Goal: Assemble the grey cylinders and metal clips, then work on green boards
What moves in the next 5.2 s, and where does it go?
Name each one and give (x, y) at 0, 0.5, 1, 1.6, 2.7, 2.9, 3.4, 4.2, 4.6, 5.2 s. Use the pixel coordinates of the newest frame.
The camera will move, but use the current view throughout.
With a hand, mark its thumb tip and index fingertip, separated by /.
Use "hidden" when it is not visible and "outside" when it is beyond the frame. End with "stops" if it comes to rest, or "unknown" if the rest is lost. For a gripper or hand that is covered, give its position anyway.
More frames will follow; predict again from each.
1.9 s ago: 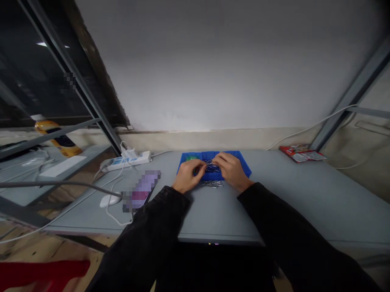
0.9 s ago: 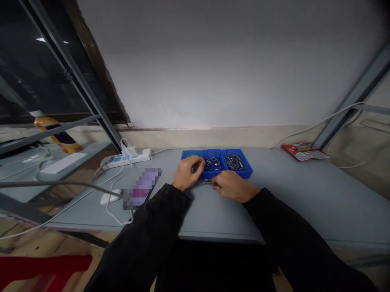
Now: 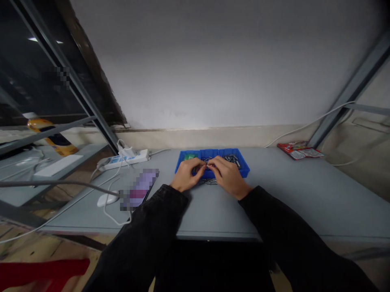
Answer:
small metal clip: hidden hidden hidden hidden hidden hidden (213, 180) (205, 183) (205, 182) (210, 153)
left hand: (206, 167)/(206, 170) (204, 165)/(204, 167) (204, 164)/(204, 166) (206, 165)/(205, 168) (205, 163)/(204, 165) (203, 162)/(203, 164) (211, 182)/(212, 181) (201, 185)/(202, 186) (203, 185)/(203, 185) (207, 158)/(210, 157)
right hand: (210, 166)/(208, 167) (209, 163)/(206, 165) (208, 164)/(206, 163) (209, 163)/(209, 166) (214, 158)/(213, 161) (215, 157)/(215, 160) (218, 157)/(217, 159) (210, 186)/(212, 188) (215, 175)/(214, 174) (213, 153)/(212, 155)

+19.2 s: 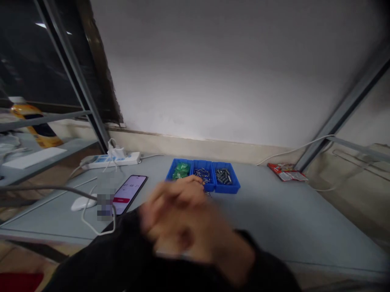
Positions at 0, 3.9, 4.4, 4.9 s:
small metal clip: hidden (204, 176) (199, 170) (199, 172)
left hand: (203, 185)/(205, 185) (201, 177)/(202, 177) (197, 172)/(198, 172) (198, 174)/(200, 173)

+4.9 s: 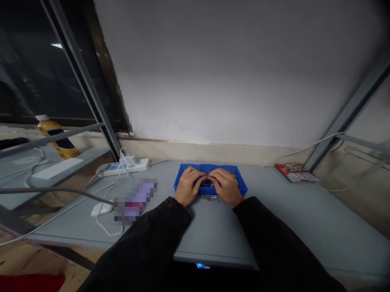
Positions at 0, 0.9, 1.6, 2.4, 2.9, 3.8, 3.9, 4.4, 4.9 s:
small metal clip: hidden hidden hidden hidden (209, 197) (213, 196) (213, 197) (214, 196) (210, 173)
left hand: (205, 178)/(207, 177) (203, 175)/(204, 177) (205, 179)/(205, 181) (202, 178)/(203, 179) (205, 200)/(206, 201) (211, 200)/(211, 199) (211, 200)/(210, 198) (211, 198)/(210, 196) (208, 175)/(207, 172)
right hand: (210, 177)/(206, 179) (215, 174)/(211, 177) (208, 179)/(208, 183) (218, 170)/(216, 170) (219, 170)/(218, 171) (216, 172)/(216, 176) (216, 172)/(215, 176) (216, 172)/(215, 177) (214, 174)/(212, 178)

